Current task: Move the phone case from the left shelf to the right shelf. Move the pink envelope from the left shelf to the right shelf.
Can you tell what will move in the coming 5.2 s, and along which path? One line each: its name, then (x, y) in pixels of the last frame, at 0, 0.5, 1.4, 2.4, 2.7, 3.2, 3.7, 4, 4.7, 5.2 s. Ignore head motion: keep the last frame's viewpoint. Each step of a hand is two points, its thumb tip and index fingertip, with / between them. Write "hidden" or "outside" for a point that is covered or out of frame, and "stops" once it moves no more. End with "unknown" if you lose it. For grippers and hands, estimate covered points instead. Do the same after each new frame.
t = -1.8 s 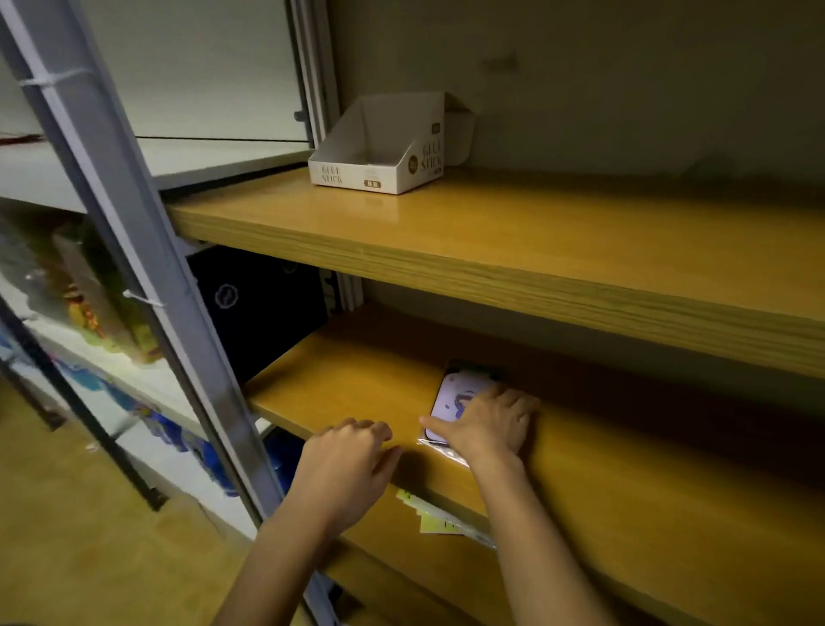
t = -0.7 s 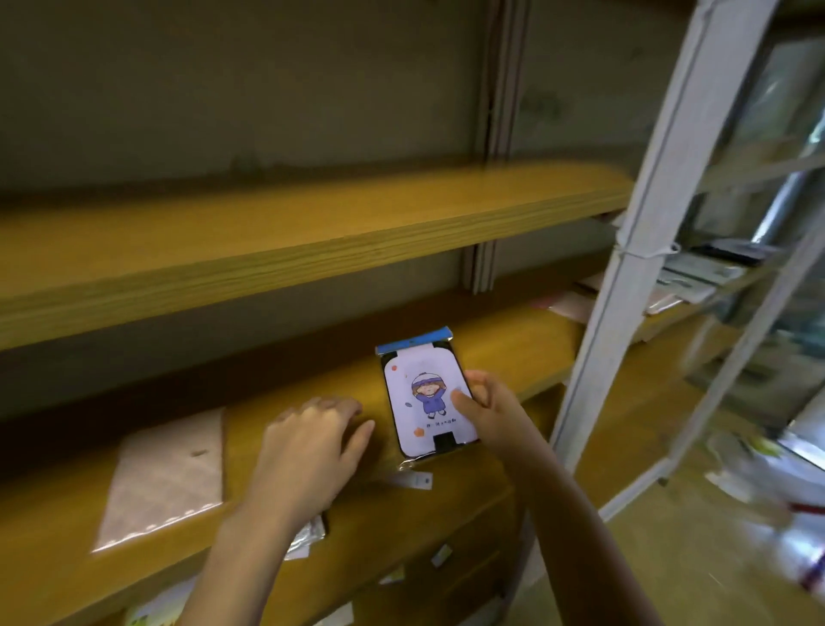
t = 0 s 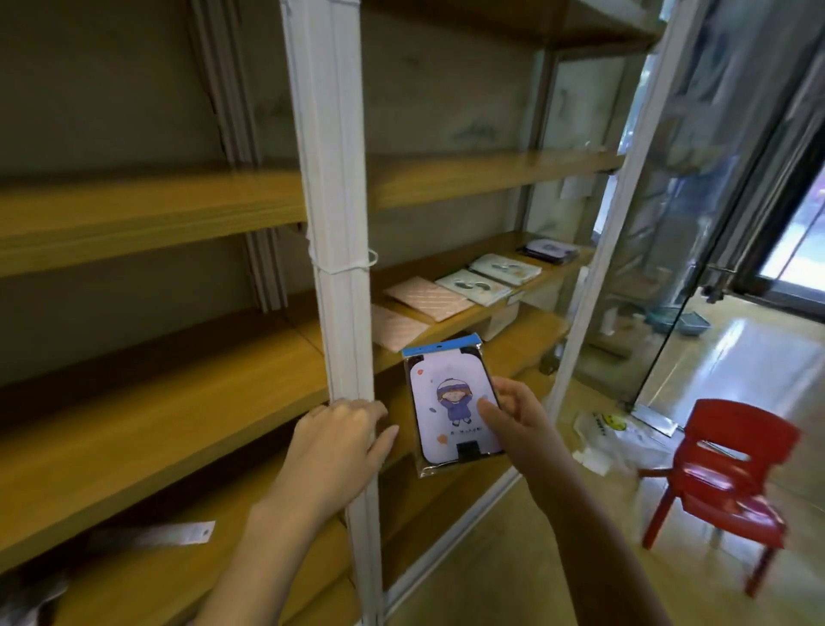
purple cartoon phone case: (454, 404) (530, 348) (560, 279) (518, 264) (526, 259) stops
left hand: (407, 411)/(400, 398) (502, 332)/(490, 328) (555, 259)/(545, 260) (526, 238)/(513, 244) (523, 239)/(510, 246) (546, 283)/(533, 292) (547, 354)/(531, 368) (522, 420)/(498, 440) (171, 610)/outside outside
right hand: (475, 396)/(475, 382) (556, 335)/(554, 328) (584, 260)/(581, 259) (539, 241)/(533, 239) (537, 228)/(526, 226) (540, 263)/(526, 265) (541, 321)/(525, 324) (502, 377)/(475, 380) (197, 502)/(155, 503) outside

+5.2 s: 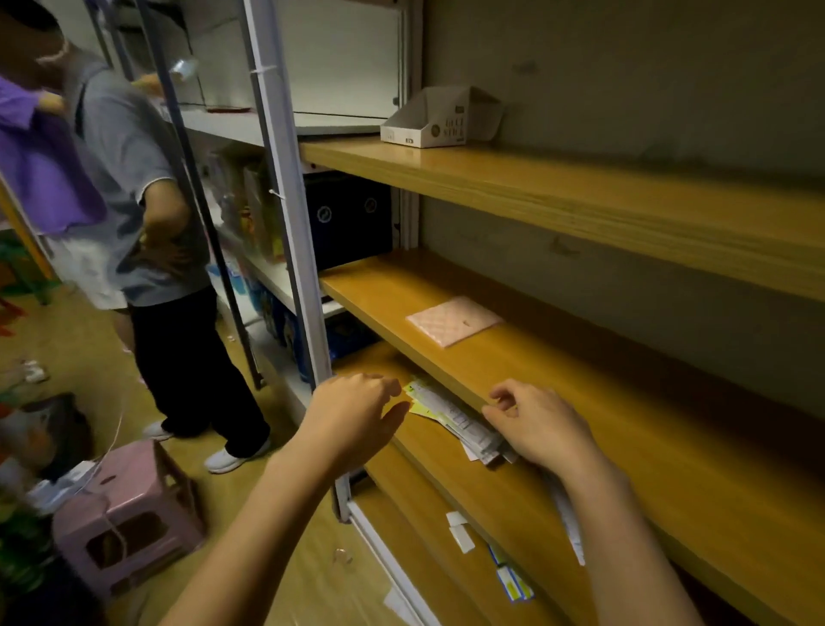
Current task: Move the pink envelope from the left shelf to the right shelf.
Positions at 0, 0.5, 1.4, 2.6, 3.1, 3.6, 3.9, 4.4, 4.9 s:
pink quilted envelope: (454, 320) (454, 320) (463, 336) (499, 424) outside hidden hidden outside outside
left hand: (418, 390)/(409, 383) (402, 308)/(406, 306) (388, 290)/(400, 290) (474, 360)/(487, 361) outside unknown
right hand: (480, 398)/(485, 382) (440, 324)/(479, 339) (423, 325)/(494, 346) (495, 423)/(511, 444) outside unknown

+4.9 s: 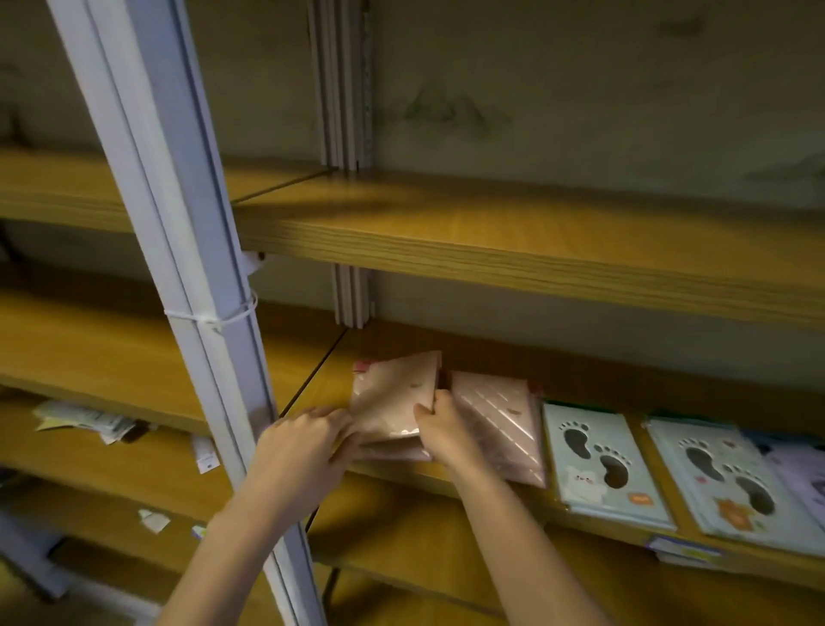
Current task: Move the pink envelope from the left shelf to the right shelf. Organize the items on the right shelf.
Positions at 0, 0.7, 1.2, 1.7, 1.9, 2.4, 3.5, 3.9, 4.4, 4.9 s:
pink quilted envelope: (393, 396) (394, 410) (391, 408) (388, 401) (382, 399) (365, 396) stops
pink quilted envelope with red trim: (391, 449) (391, 449) (364, 447) (356, 435) hidden hidden hidden hidden hidden hidden
pink quilted envelope stack: (498, 426) (498, 426) (498, 426) (498, 426) (498, 426) (486, 422) (471, 417) (459, 411) stops
left hand: (366, 427)/(362, 422) (391, 442)/(365, 402) (371, 456)/(360, 392) (355, 430)/(361, 378) (364, 418)/(365, 384) (392, 412)/(399, 374) (439, 422)/(452, 387) (429, 423)/(442, 378) (583, 455)/(565, 419) (601, 469)/(576, 430)
right hand: (417, 400)/(426, 390) (445, 415)/(440, 392) (388, 417)/(425, 384) (376, 424)/(414, 386) (366, 423)/(398, 388) (442, 404)/(470, 374) (477, 434)/(498, 401) (466, 430)/(482, 397) (611, 448)/(629, 417) (628, 464)/(631, 424)

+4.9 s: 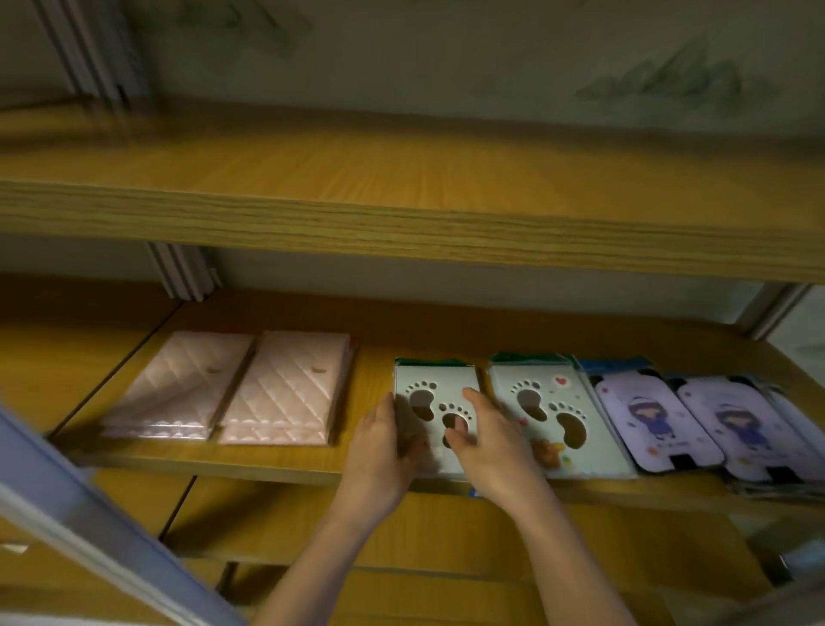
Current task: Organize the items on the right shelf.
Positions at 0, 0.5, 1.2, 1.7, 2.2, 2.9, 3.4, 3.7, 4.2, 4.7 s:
green footprint pack with cat: (437, 416) (419, 404) (396, 395) (393, 396) (393, 396) (393, 396) hidden hidden hidden hidden
green footprint pack with bear: (554, 417) (554, 417) (554, 417) (550, 417) (529, 406) (503, 396) (413, 386) (396, 391) stops
left hand: (426, 429)/(408, 390) (388, 420)/(398, 384) (436, 406)/(439, 359) (539, 416)/(507, 382) (503, 408)/(487, 372) (492, 396)/(478, 352) (391, 380)/(381, 342) (379, 404)/(374, 355) (449, 396)/(446, 357) (478, 404)/(457, 367)
right hand: (447, 421)/(461, 377) (427, 423)/(436, 374) (470, 397)/(470, 354) (593, 434)/(587, 406) (556, 425)/(576, 381) (519, 416)/(550, 378) (430, 401)/(460, 362) (407, 405)/(433, 368) (517, 392)/(532, 370) (520, 413)/(540, 387)

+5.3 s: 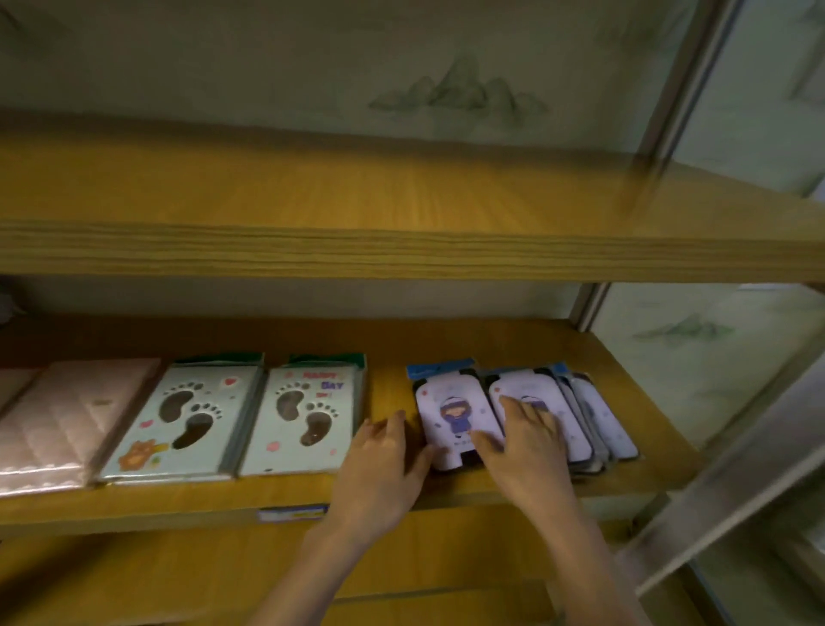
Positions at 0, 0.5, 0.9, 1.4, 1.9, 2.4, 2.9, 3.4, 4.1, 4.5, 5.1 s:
purple cartoon phone case: (455, 416) (464, 415) (482, 397) (482, 397) hidden hidden hidden hidden hidden hidden hidden
purple cartoon phone case: (535, 413) (535, 413) (526, 414) (481, 400) (438, 410) (438, 411) (438, 411) hidden hidden hidden hidden
purple cartoon phone case: hidden hidden hidden (560, 406) (560, 406) (548, 417) (560, 418) (463, 400) (442, 408) stops
purple cartoon phone case stack: hidden hidden hidden hidden hidden (610, 386) (610, 386) (610, 386) (592, 408) (619, 408) (655, 401)
left hand: (434, 434)/(407, 396) (442, 437)/(427, 408) (520, 426)/(504, 403) (483, 415)/(482, 387) (434, 424)/(436, 399) (490, 422)/(484, 403) (521, 423)/(506, 418) (435, 404)/(420, 391) (495, 416)/(495, 380) (559, 424)/(544, 390) (589, 421)/(562, 374)
right hand: (474, 416)/(499, 378) (455, 434)/(466, 386) (538, 412)/(555, 379) (488, 414)/(495, 376) (442, 427)/(444, 387) (540, 409)/(544, 382) (552, 426)/(551, 387) (468, 418)/(472, 374) (536, 405)/(537, 374) (574, 427)/(576, 390) (606, 416)/(604, 379)

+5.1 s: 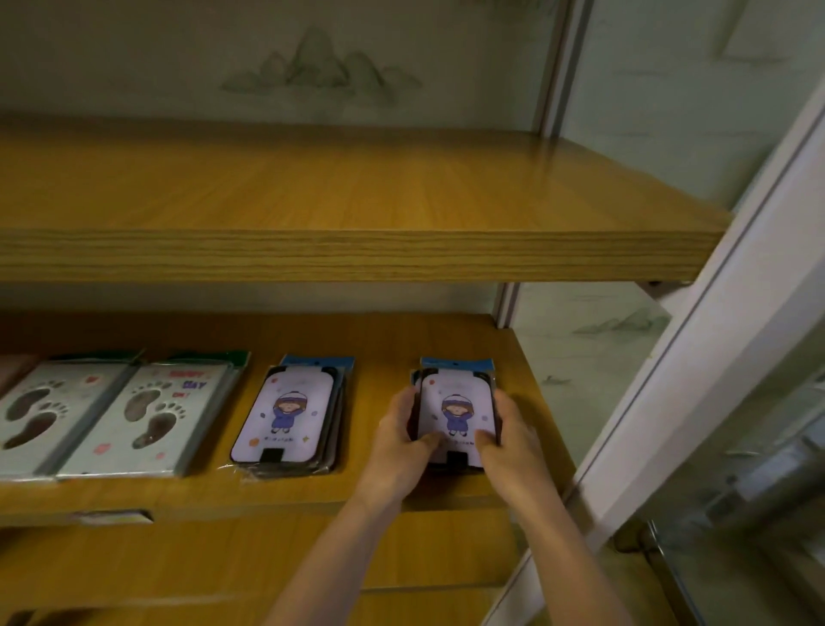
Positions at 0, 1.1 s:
purple cartoon phone case stack: (455, 416) (381, 411)
left hand: (442, 431)/(427, 377) (383, 426)/(387, 383)
right hand: (476, 424)/(486, 382) (415, 419)/(433, 382)

